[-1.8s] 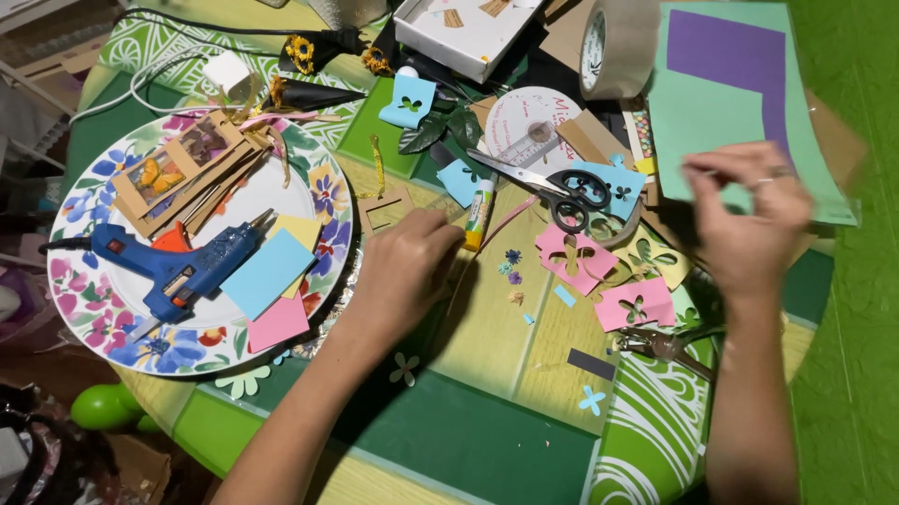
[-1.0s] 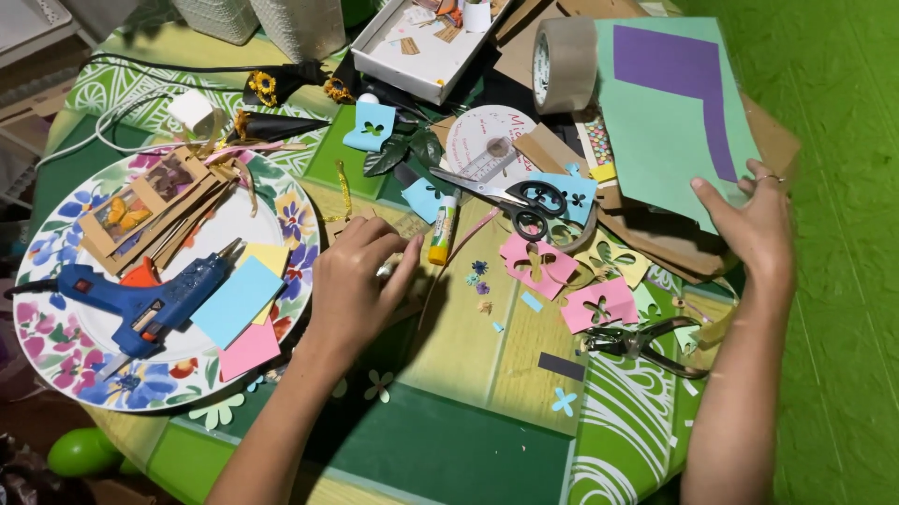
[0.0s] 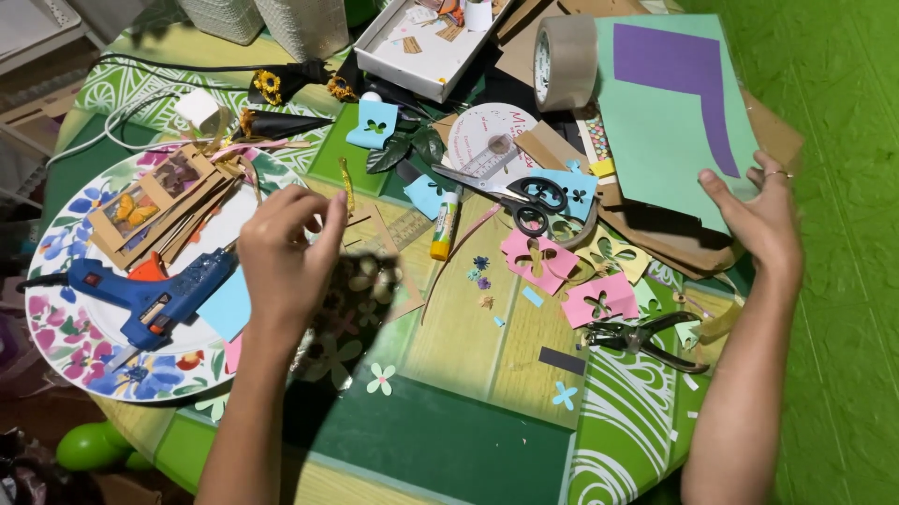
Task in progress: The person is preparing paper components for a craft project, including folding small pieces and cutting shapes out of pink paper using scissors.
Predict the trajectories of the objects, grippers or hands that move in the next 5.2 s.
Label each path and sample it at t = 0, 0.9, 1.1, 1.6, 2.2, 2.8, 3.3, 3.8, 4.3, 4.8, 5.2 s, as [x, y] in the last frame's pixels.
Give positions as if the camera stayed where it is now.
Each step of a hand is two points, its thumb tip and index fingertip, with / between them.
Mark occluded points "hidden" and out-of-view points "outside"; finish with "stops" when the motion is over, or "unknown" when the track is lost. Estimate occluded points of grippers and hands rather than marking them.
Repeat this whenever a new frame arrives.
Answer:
yellow paper strip: [601, 168] [601, 168] [601, 168] [601, 168] [601, 168] [602, 185] [602, 208] [522, 262] [525, 253] [527, 260] [531, 274]
left hand: [341, 196]/[343, 221] [328, 191]/[330, 220] [326, 191]/[328, 220] [281, 172]/[300, 204] [292, 176]/[308, 211] [294, 178]/[310, 216] [464, 267]/[471, 260] [518, 322]/[521, 315] [509, 312]/[532, 304] [510, 325]/[516, 317] [516, 336]/[510, 321]
right hand: [705, 172]/[758, 152] [737, 170]/[775, 163] [761, 157]/[780, 143] [587, 196]/[588, 174] [607, 198]/[598, 191] [606, 182]/[595, 159] [662, 187]/[664, 163] [589, 220]/[571, 192] [594, 211]/[577, 186] [600, 208]/[585, 188] [595, 212]/[598, 192]

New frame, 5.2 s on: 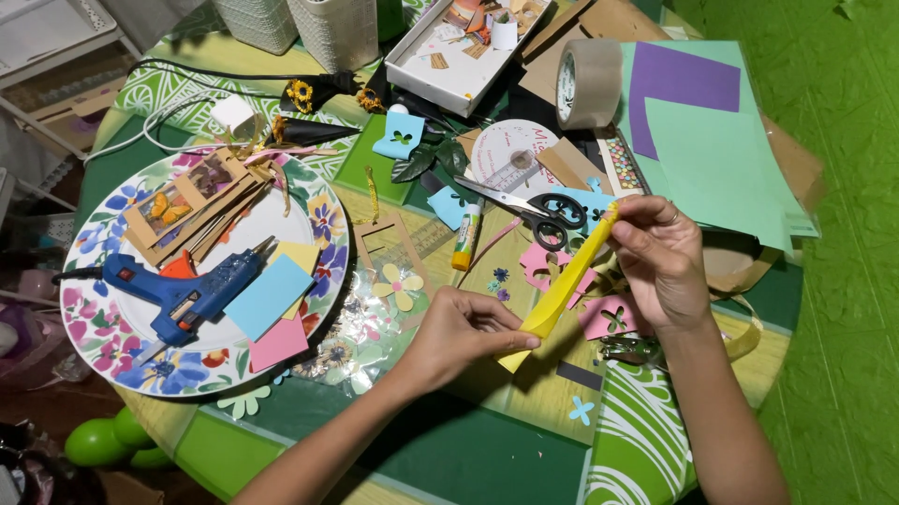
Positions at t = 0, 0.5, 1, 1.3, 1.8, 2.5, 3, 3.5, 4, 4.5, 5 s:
stack of green and purple paper sheets: [705, 137] [705, 137] [705, 137] [705, 137] [704, 137] [766, 114] [783, 104] [694, 130] [691, 131] [694, 133] [705, 132]
yellow paper strip: [565, 285] [671, 174] [711, 151] [639, 151] stops
left hand: [539, 347]/[533, 332] [503, 298]/[515, 287] [283, 180]/[286, 164] [295, 182]/[302, 170] [313, 184]/[319, 175] [312, 182]/[319, 171] [314, 184]/[321, 173] [316, 184]/[321, 172] [318, 183]/[325, 173] [319, 184]/[322, 174] [324, 186]/[331, 178]
right hand: [618, 228]/[622, 208] [754, 177]/[781, 166] [778, 181]/[787, 169] [671, 235]/[705, 165] [698, 203]/[706, 161] [788, 164]/[784, 182] [805, 167]/[818, 190] [655, 210]/[658, 182] [805, 206]/[830, 193] [783, 221]/[786, 206] [839, 195]/[833, 183]

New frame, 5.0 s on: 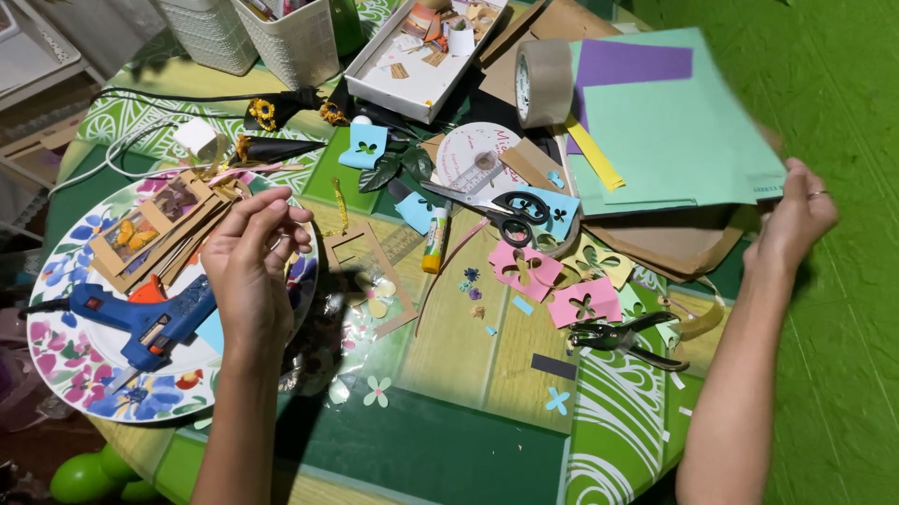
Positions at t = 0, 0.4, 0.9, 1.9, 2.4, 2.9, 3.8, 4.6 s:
pink sticky note pad: [252, 358] [252, 358] [252, 358] [252, 358] [252, 358] [252, 358] [244, 356] [495, 313]
brown kraft paper sheet: [746, 148] [746, 148] [783, 134] [765, 145] [753, 147] [729, 141] [738, 149] [738, 149]
left hand: [281, 204]/[288, 195] [281, 203]/[287, 193] [284, 204]/[290, 195] [88, 207]/[94, 224] unknown
right hand: [791, 175]/[785, 164] [772, 189]/[800, 185] [748, 183]/[783, 156] [756, 184]/[785, 172] [749, 187]/[778, 177] [747, 187]/[780, 174] [785, 174]/[802, 150] [520, 294]/[516, 304]

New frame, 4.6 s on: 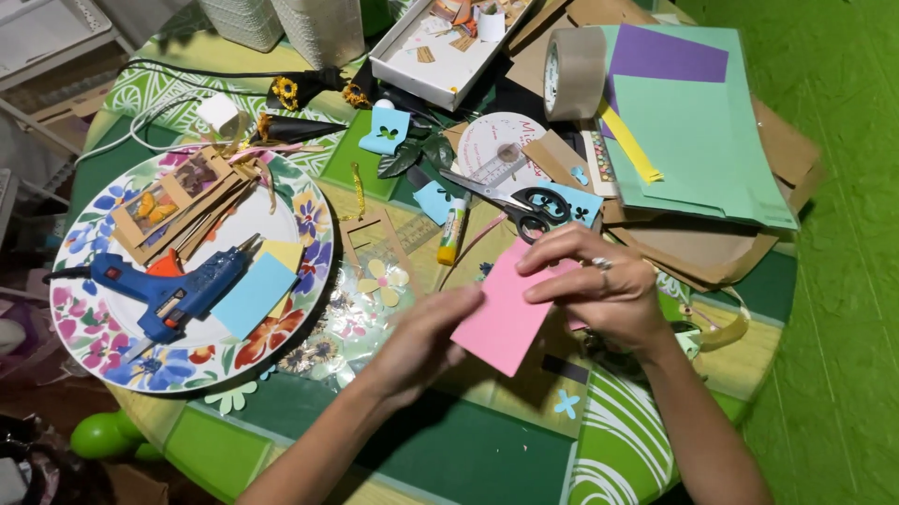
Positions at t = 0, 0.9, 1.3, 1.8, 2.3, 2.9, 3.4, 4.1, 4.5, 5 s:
pink sticky note pad: [508, 309] [467, 285] [478, 310] [466, 323] [231, 328] [223, 318] stops
single pink paper sheet: hidden hidden [492, 271] [571, 211] [618, 184] [555, 213] [476, 272] [381, 238] [382, 244] [440, 269]
left hand: [482, 294]/[512, 301] [441, 271]/[494, 254] [465, 283]/[520, 295] [446, 316]/[459, 328] [220, 312]/[219, 300] [422, 299]/[425, 265] [459, 265]/[461, 253] [371, 229]/[345, 199] [381, 223]/[366, 213] [441, 262]/[434, 215]
right hand: [536, 291]/[531, 301] [494, 323]/[488, 311] [521, 294]/[520, 283] [612, 200]/[615, 198] [647, 181]/[659, 181] [578, 240]/[581, 249] [634, 216]/[631, 203] [575, 220]/[563, 213] [553, 227]/[543, 219] [531, 222]/[537, 204]

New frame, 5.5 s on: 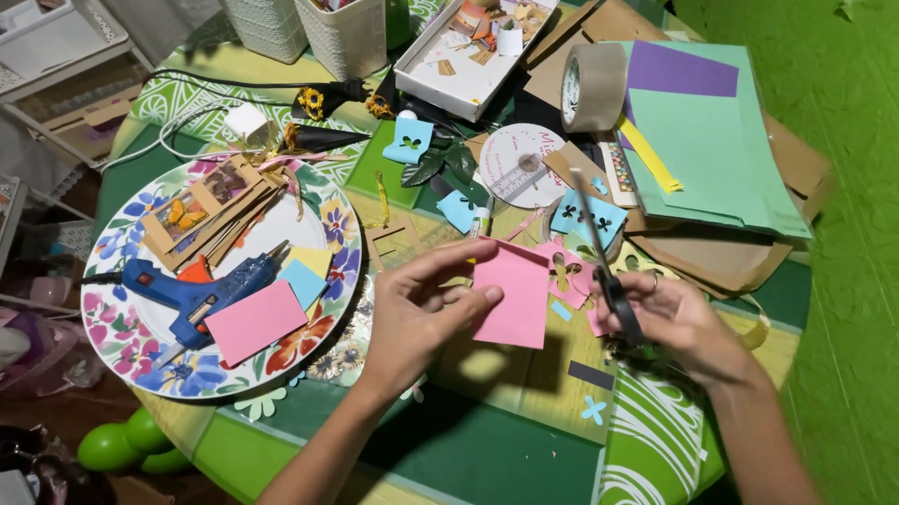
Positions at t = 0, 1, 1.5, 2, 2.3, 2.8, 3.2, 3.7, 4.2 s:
single pink paper sheet: [511, 295] [527, 385] [531, 388] [527, 390] [529, 391] [538, 397] [543, 402] [538, 385] [546, 354]
black-handled scissors: [604, 267] [613, 433] [618, 432] [612, 435] [611, 435] [612, 434] [612, 434] [703, 371] [772, 292]
narrow pink paper offcut: hidden hidden hidden hidden hidden hidden hidden [590, 328] [708, 292]
left hand: [498, 296]/[493, 247] [522, 380]/[558, 321] [529, 381]/[562, 341] [527, 385]/[566, 339] [530, 385]/[570, 340] [538, 391]/[578, 347] [544, 399]/[586, 350] [541, 382]/[577, 311] [545, 362]/[564, 291]
right hand: [610, 323]/[592, 292] [645, 490]/[594, 457] [640, 467]/[597, 459] [634, 483]/[596, 454] [635, 475]/[597, 453] [626, 495]/[595, 450] [625, 503]/[597, 452] [669, 426]/[629, 387] [720, 326]/[725, 309]

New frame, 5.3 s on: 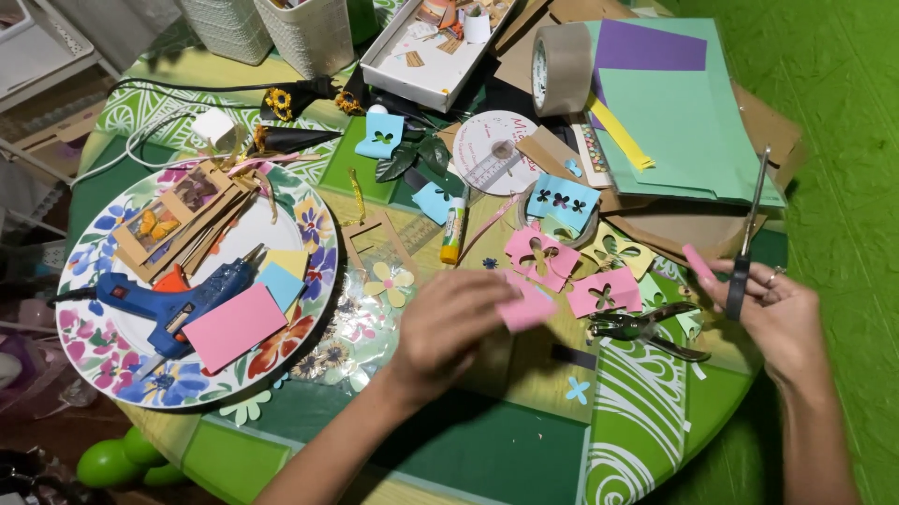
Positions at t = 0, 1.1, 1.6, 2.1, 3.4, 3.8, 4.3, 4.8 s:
single pink paper sheet: [525, 302] [509, 286] [512, 296] [515, 299] [517, 303] [528, 318] [540, 326] [511, 297]
black-handled scissors: [744, 252] [612, 405] [566, 413] [566, 407] [559, 394] [567, 385] [574, 382] [556, 420]
narrow pink paper offcut: [701, 267] [643, 272] stops
left hand: [506, 328]/[509, 312] [507, 306]/[493, 258] [514, 331]/[487, 276] [517, 330]/[490, 275] [519, 330]/[492, 285] [532, 341]/[511, 295] [543, 350]/[529, 300] [510, 321]/[497, 272]
right hand: [711, 286]/[717, 273] [574, 465]/[570, 429] [555, 473]/[530, 423] [544, 458]/[525, 405] [542, 434]/[522, 399] [538, 446]/[530, 390] [547, 432]/[532, 387] [538, 474]/[522, 411]

